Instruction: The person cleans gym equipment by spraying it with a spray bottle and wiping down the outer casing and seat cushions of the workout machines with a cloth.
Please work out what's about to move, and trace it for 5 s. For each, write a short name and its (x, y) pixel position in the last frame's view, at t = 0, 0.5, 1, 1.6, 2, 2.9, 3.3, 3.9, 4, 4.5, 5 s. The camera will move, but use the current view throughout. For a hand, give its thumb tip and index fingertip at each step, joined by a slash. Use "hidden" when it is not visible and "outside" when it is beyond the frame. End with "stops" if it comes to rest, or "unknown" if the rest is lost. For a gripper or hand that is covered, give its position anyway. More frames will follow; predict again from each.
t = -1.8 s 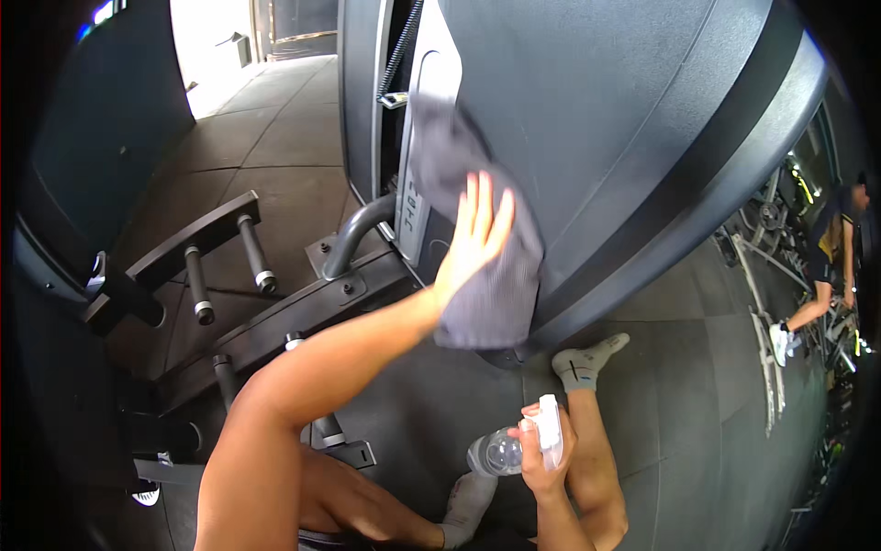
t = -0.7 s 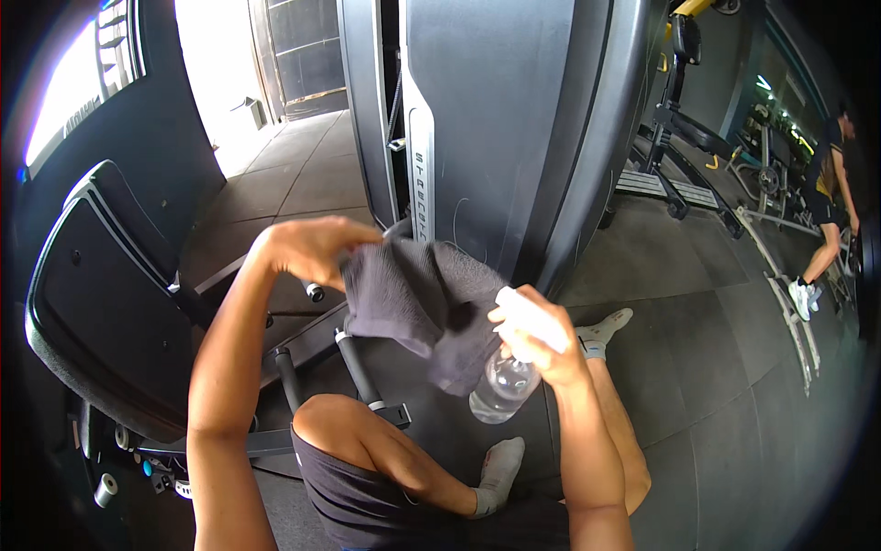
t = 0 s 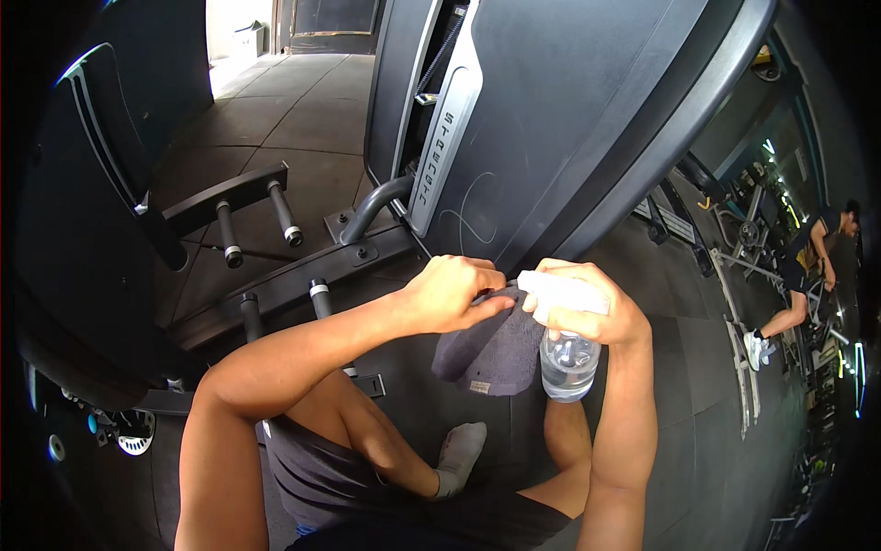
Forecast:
dark gray cloth: (489, 347) (455, 281) (510, 71) (470, 119) (458, 180) (442, 181) (442, 160) (482, 108) (489, 153) (490, 187) (488, 188)
clear spray bottle with white trigger: (567, 342) (513, 365) (524, 414) (524, 418) (526, 412) (520, 413) (522, 416) stops
left hand: (515, 311)/(497, 297) (440, 216)/(459, 222) (542, 111)/(521, 62) (489, 129)/(470, 100) (475, 200)/(459, 165) (433, 201)/(447, 166) (431, 184)/(450, 146) (472, 146)/(496, 104) (470, 180)/(498, 147) (468, 222)/(495, 182) (482, 237)/(501, 190)
right hand: (548, 319)/(535, 309) (498, 338)/(494, 324) (525, 383)/(524, 374) (530, 400)/(530, 394) (531, 393)/(533, 384) (531, 392)/(537, 379) (535, 393)/(539, 382) (533, 398)/(539, 385) (529, 395)/(535, 383) (533, 398)/(538, 386) (534, 399)/(545, 385)

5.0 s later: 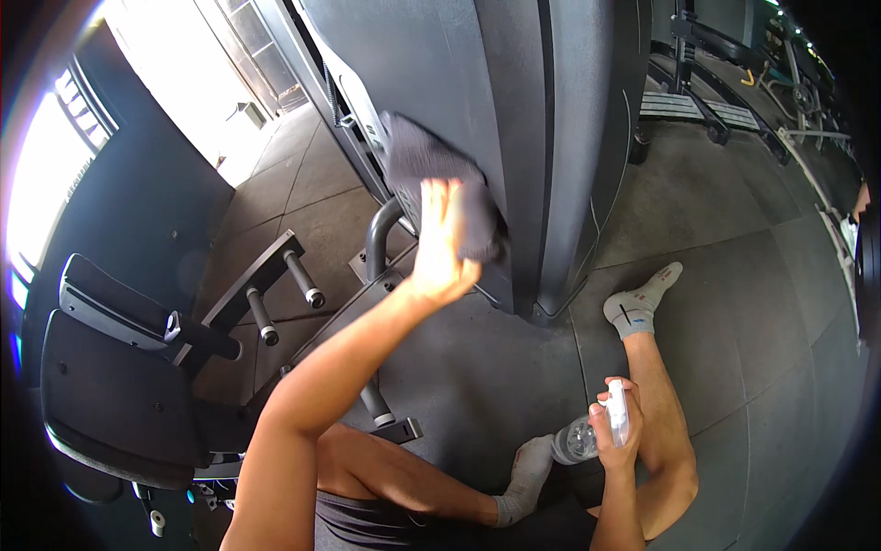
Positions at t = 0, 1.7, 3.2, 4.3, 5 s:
dark gray cloth: (443, 185) (349, 22) (343, 234) (403, 227) (387, 144)
clear spray bottle with white trigger: (588, 435) (582, 429) (463, 265) (521, 368) (592, 422)
left hand: (466, 241)/(458, 180) outside (318, 223)/(329, 217) (382, 221)/(385, 214) (427, 144)/(387, 116)
right hand: (594, 407)/(607, 387) (592, 402)/(603, 383) (452, 218)/(461, 212) (527, 338)/(529, 332) (614, 406)/(617, 395)

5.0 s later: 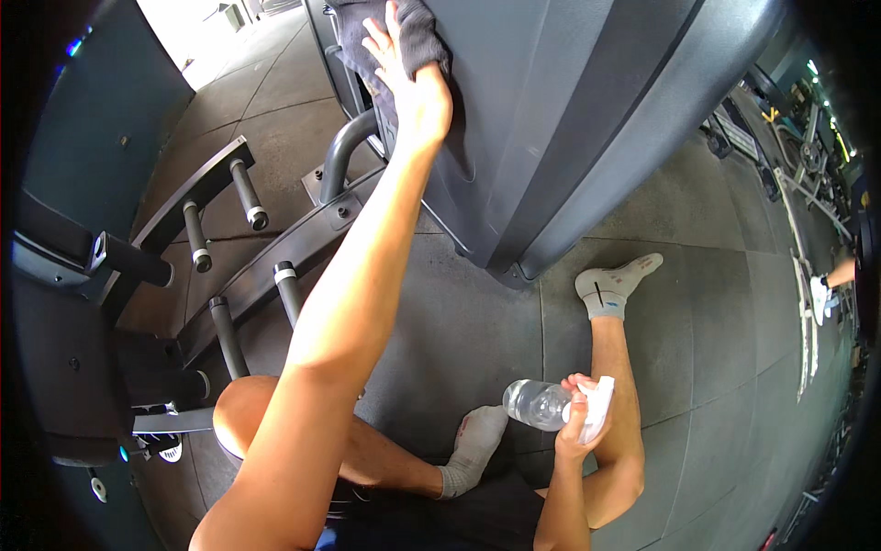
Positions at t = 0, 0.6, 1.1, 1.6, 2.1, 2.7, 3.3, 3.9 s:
dark gray cloth: (392, 47) (394, 41) (418, 77) (386, 87) (374, 99) (441, 162) (410, 161) (410, 161)
clear spray bottle with white trigger: (555, 406) (555, 411) (571, 428) (559, 422) (553, 420) (554, 419) (552, 421) (543, 419)
left hand: (444, 57)/(400, 16) (427, 60)/(393, 27) (421, 71)/(376, 61) (431, 96)/(377, 62) (417, 113)/(371, 84) (469, 184)/(421, 146) (445, 183)/(403, 146) (439, 162)/(394, 136)

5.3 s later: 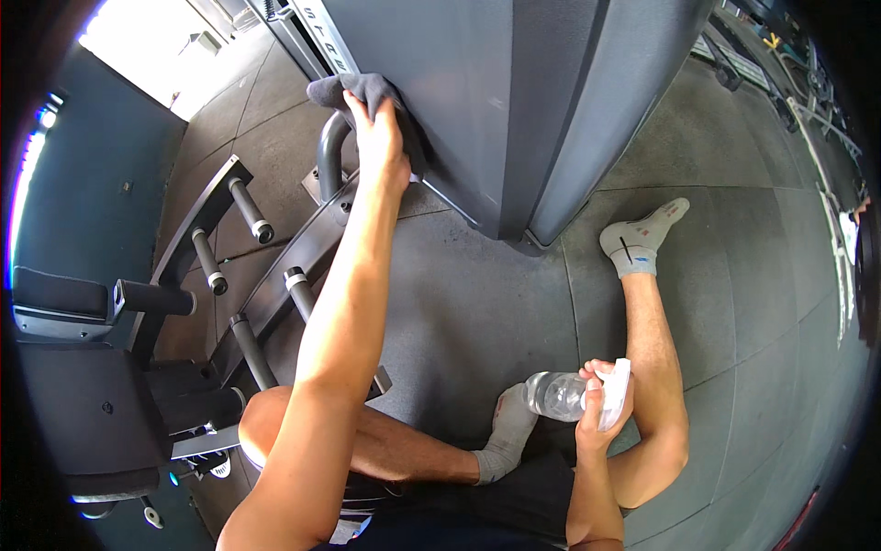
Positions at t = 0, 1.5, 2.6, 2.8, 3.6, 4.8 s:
dark gray cloth: (366, 99) (284, 122) (405, 168) (419, 154) (416, 164) (445, 198)
clear spray bottle with white trigger: (574, 395) (461, 246) (558, 383) (573, 389) (569, 385) (565, 387)
left hand: (388, 92)/(350, 98) (248, 132)/(251, 130) (419, 158)/(399, 145) (412, 134)/(398, 126) (398, 133)/(403, 128) (435, 166)/(431, 161)
right hand: (593, 380)/(600, 367) (457, 197)/(470, 202) (580, 362)/(580, 350) (593, 370)/(595, 359) (593, 364)/(596, 356) (583, 368)/(588, 358)

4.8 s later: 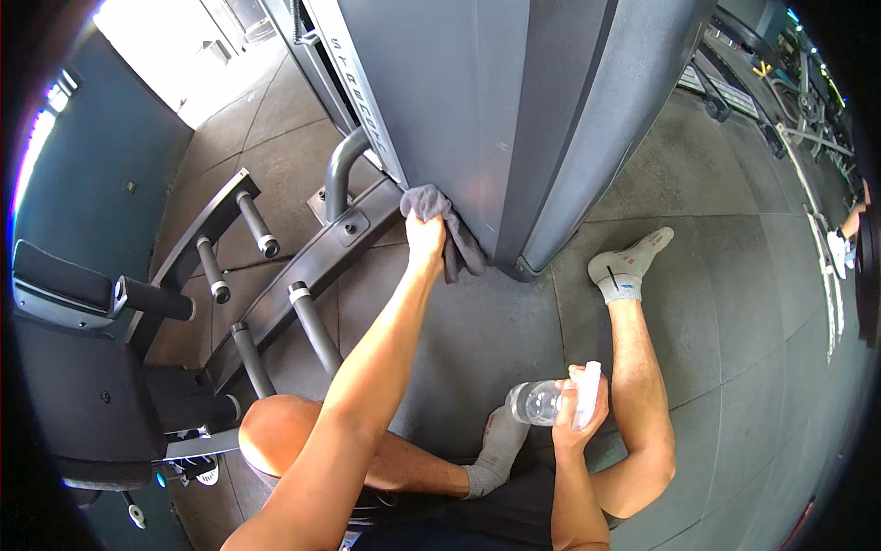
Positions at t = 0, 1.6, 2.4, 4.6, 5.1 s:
dark gray cloth: (442, 223) (444, 177) (400, 203) (482, 264) (470, 254)
clear spray bottle with white trigger: (553, 402) (567, 406) (518, 404) (581, 424) (583, 421)
left hand: (434, 192)/(430, 187) (422, 176)/(400, 178) (421, 207)/(399, 206) (500, 255)/(480, 254) (457, 234)/(468, 232)
right hand: (571, 383)/(575, 375) (574, 386)/(579, 374) (546, 386)/(553, 370) (604, 409)/(609, 399) (606, 404)/(611, 394)

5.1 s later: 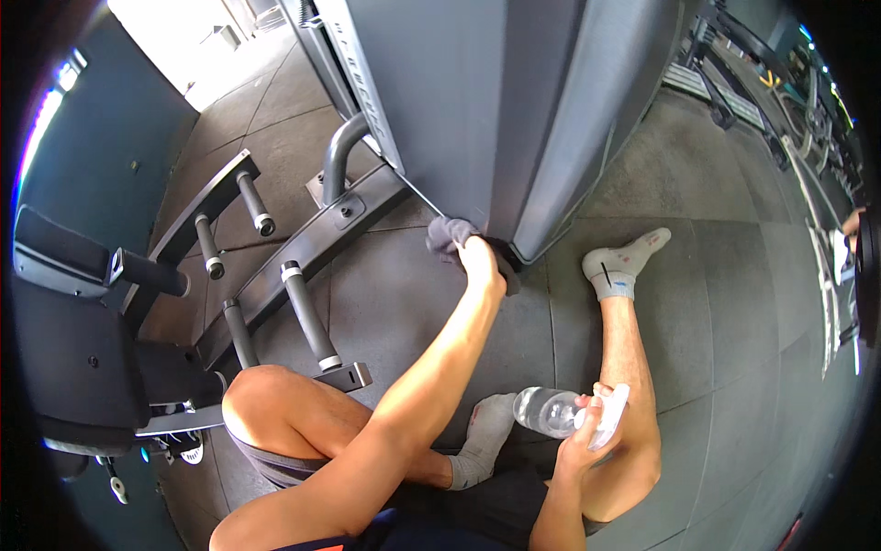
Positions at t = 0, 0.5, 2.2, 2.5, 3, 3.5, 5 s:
dark gray cloth: (457, 240) (465, 182) (360, 115) (352, 114) (300, 181) (340, 219) (368, 188)
clear spray bottle with white trigger: (567, 413) (549, 413) (524, 389) (533, 388) (534, 400) stops
left hand: (445, 218)/(457, 218) (496, 193)/(455, 171) (361, 142)/(365, 100) (356, 155)/(356, 113) (299, 216)/(288, 201) (346, 233)/(327, 210) (383, 203)/(361, 156)
right hand: (591, 397)/(597, 387) (584, 398)/(594, 387) (549, 368)/(558, 357) (560, 372)/(567, 360) (561, 383)/(566, 373) stops

